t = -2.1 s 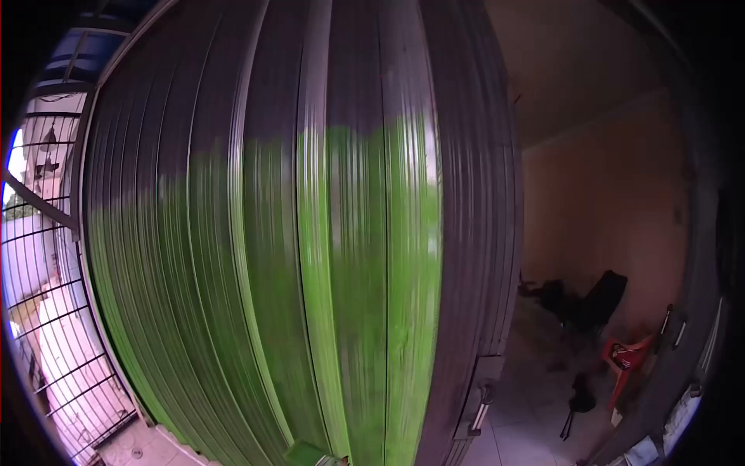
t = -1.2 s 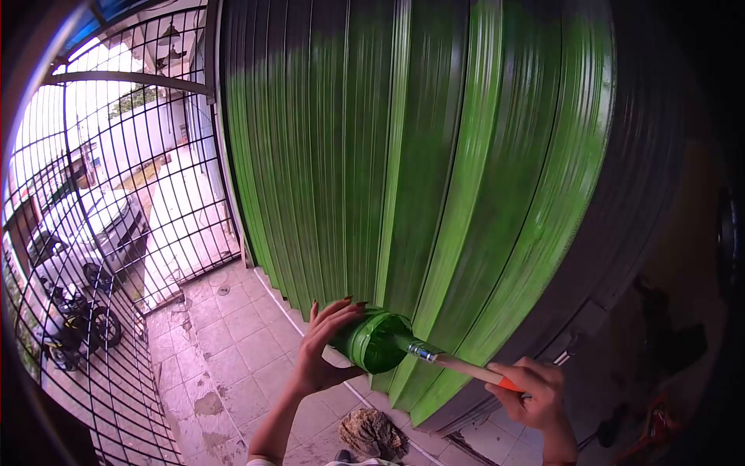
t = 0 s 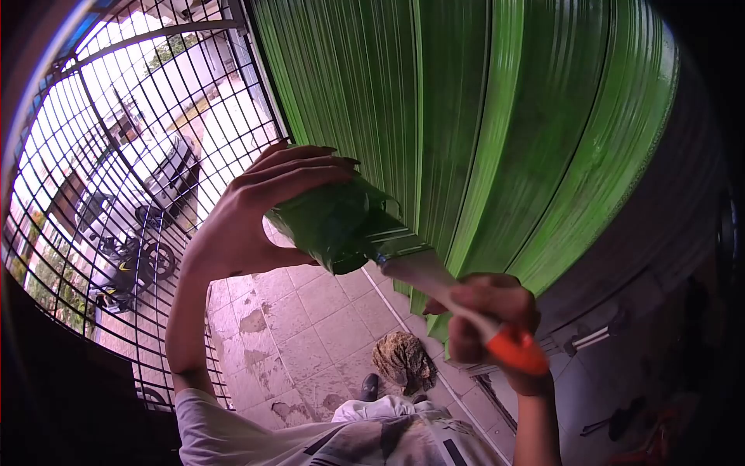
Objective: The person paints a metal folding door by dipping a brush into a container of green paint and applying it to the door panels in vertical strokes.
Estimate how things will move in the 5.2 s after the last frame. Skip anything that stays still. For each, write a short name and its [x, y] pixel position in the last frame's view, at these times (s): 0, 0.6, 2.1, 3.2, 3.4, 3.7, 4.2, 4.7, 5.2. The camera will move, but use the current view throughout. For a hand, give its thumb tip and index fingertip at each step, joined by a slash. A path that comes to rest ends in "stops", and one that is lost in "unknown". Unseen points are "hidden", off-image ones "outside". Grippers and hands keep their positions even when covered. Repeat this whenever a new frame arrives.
green plastic paint container: [329, 224] [325, 235] [363, 265] [532, 264] [527, 241] [549, 219] [607, 250] [594, 250] [617, 244]
paintbrush with orange-tipped wooden handle: [428, 277] [372, 261] [429, 247] [626, 270] [625, 230] [671, 175] hidden hidden hidden
left hand: [322, 256]/[348, 170] [320, 275]/[340, 184] [369, 309]/[370, 221] [514, 310]/[534, 223] [502, 279]/[523, 207] [522, 260]/[531, 184] [591, 309]/[576, 212] [586, 295]/[565, 202] [609, 276]/[612, 194]
right hand: [440, 306]/[455, 268] [360, 284]/[371, 251] [457, 215]/[448, 219] [644, 281]/[645, 265] [646, 250]/[653, 236] [688, 198]/[695, 185] unknown

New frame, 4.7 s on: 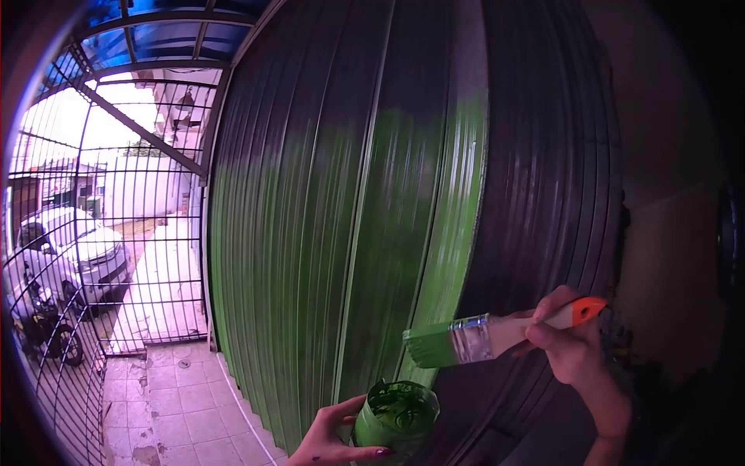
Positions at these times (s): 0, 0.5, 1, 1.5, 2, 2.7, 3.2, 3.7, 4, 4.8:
green plastic paint container: [397, 423] [398, 417] [370, 434] [385, 440] [391, 454] [349, 429] [336, 436] [340, 442] [341, 446] [354, 407]
paintbrush with orange-tipped wooden handle: [508, 333] [572, 190] [538, 277] [548, 107] [514, 311] [448, 342] [459, 158] [548, 122] [558, 260] [561, 283]
left hand: [386, 451]/[374, 394] [379, 437]/[408, 385] [344, 445]/[381, 408] [353, 459]/[386, 420] outside/[390, 433] [316, 441]/[358, 412] [301, 443]/[347, 420] [303, 455]/[350, 426] [305, 459]/[350, 430] [322, 419]/[371, 380]
right hand: [532, 330]/[538, 312] [595, 197]/[599, 185] [557, 310]/[543, 311] [571, 129]/[567, 125] [544, 324]/[524, 329] [474, 346]/[459, 351] [475, 184]/[465, 179] [571, 144]/[561, 135] [583, 289]/[566, 289] [579, 309]/[571, 312]

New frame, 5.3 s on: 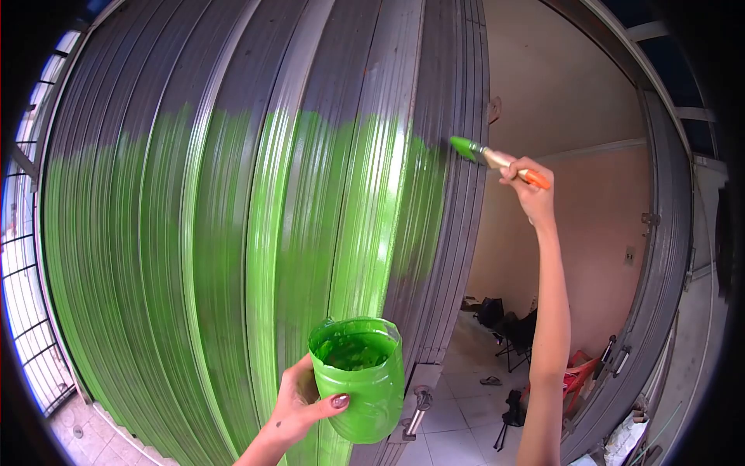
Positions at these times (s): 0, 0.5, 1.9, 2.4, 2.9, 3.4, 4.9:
green plastic paint container: [359, 379] [348, 392] [319, 406] [326, 410] [327, 412] [317, 408] [301, 402]
paintbrush with orange-tipped wooden handle: [499, 162] [450, 300] [399, 354] [450, 265] [418, 357] [406, 391] [342, 396]
left hand: [349, 400]/[343, 351] [340, 412]/[336, 365] [306, 426]/[309, 379] [315, 428]/[315, 384] [317, 431]/[316, 388] [322, 440]/[300, 378] [294, 429]/[305, 366]
right hand: [501, 182]/[503, 183] [473, 307]/[470, 312] [411, 366]/[415, 372] [453, 291]/[451, 291] [436, 366]/[432, 371] [415, 400]/[420, 405] [351, 404]/[351, 399]

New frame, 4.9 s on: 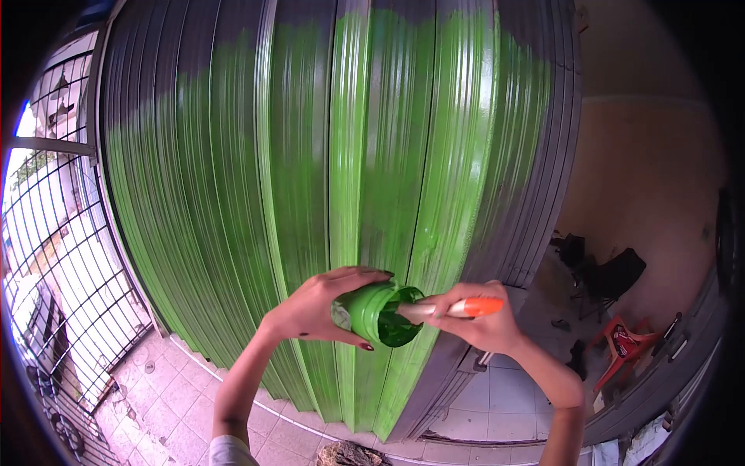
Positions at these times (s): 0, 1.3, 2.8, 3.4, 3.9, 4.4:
green plastic paint container: [378, 315] [439, 330] [425, 343] [416, 345] [418, 346] [426, 351]
paintbrush with orange-tipped wooden handle: [425, 310] [587, 130] [559, 214] [560, 156] [597, 80] [586, 91]
left hand: [367, 346]/[388, 274] [436, 359]/[433, 294] [418, 370]/[424, 317] [409, 371]/[413, 318] [411, 371]/[416, 320] [419, 375]/[424, 323]
right hand: [433, 321]/[435, 315] [598, 143]/[606, 150] [570, 222]/[567, 223] [567, 178]/[562, 175] [605, 105]/[602, 103] [600, 109]/[595, 107]

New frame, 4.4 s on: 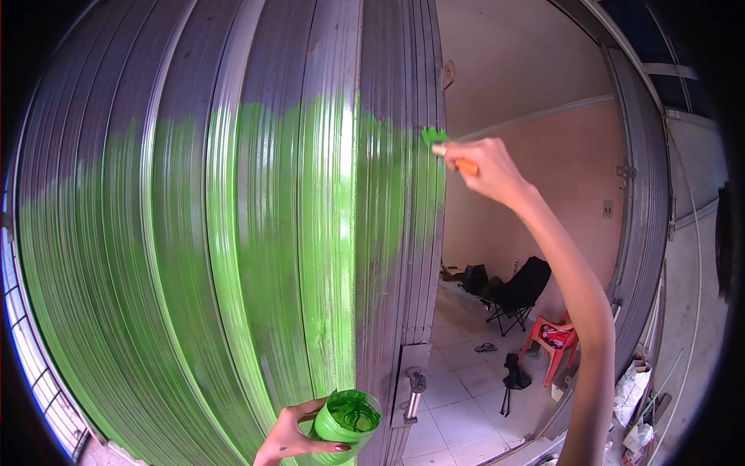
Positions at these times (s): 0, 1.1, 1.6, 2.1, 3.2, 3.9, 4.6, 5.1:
green plastic paint container: [345, 426] [333, 429] [332, 434] [337, 434] [321, 438] [322, 437] [314, 443] [320, 439]
paintbrush with orange-tipped wooden handle: [446, 153] [445, 193] [438, 306] [445, 207] [419, 320] [412, 300] [392, 392] [385, 346]
left hand: [345, 449]/[334, 402] [336, 452]/[325, 408] [337, 454]/[325, 413] [341, 454]/[329, 411] [325, 459]/[313, 413] [325, 457]/[311, 414] [318, 465]/[302, 416] [324, 464]/[305, 415]
right hand: [462, 166]/[456, 167] [466, 199]/[464, 201] [450, 320]/[444, 323] [457, 232]/[451, 230] [441, 314]/[437, 322] [435, 301]/[425, 312] [409, 400]/[409, 404] [404, 359]/[402, 364]

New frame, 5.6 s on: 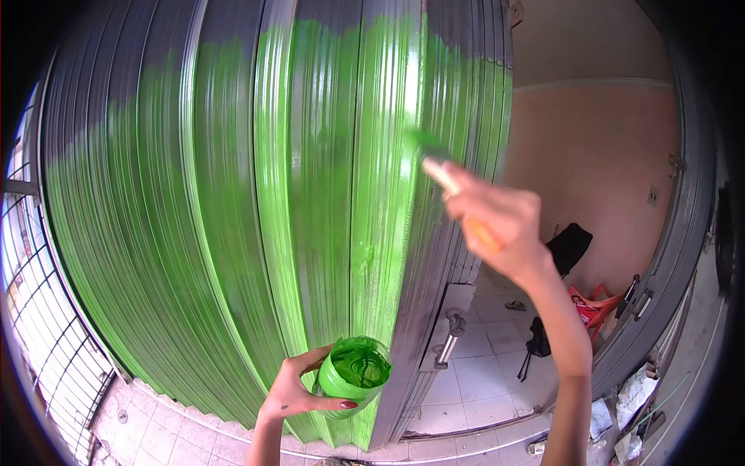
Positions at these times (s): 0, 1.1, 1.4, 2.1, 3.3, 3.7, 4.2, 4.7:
green plastic paint container: [352, 375] [301, 370] [307, 350] [348, 322] [390, 350] [363, 359] [347, 359] [345, 361]
paintbrush with orange-tipped wooden handle: [446, 178] [400, 346] [385, 384] [398, 359] [508, 237] [495, 179] [460, 289] [458, 265]
left hand: [351, 404]/[338, 347] [298, 398]/[294, 341] [302, 377]/[303, 316] [332, 354]/[361, 291] [391, 374]/[387, 322] [360, 385]/[359, 334] [345, 383]/[344, 332] [341, 385]/[339, 334]
right hand: [451, 215]/[454, 222] [415, 365]/[416, 365] [411, 402]/[416, 409] [415, 369]/[415, 372] [517, 253]/[530, 259] [500, 202]/[510, 208] [472, 296]/[476, 306] [471, 284]/[477, 292]

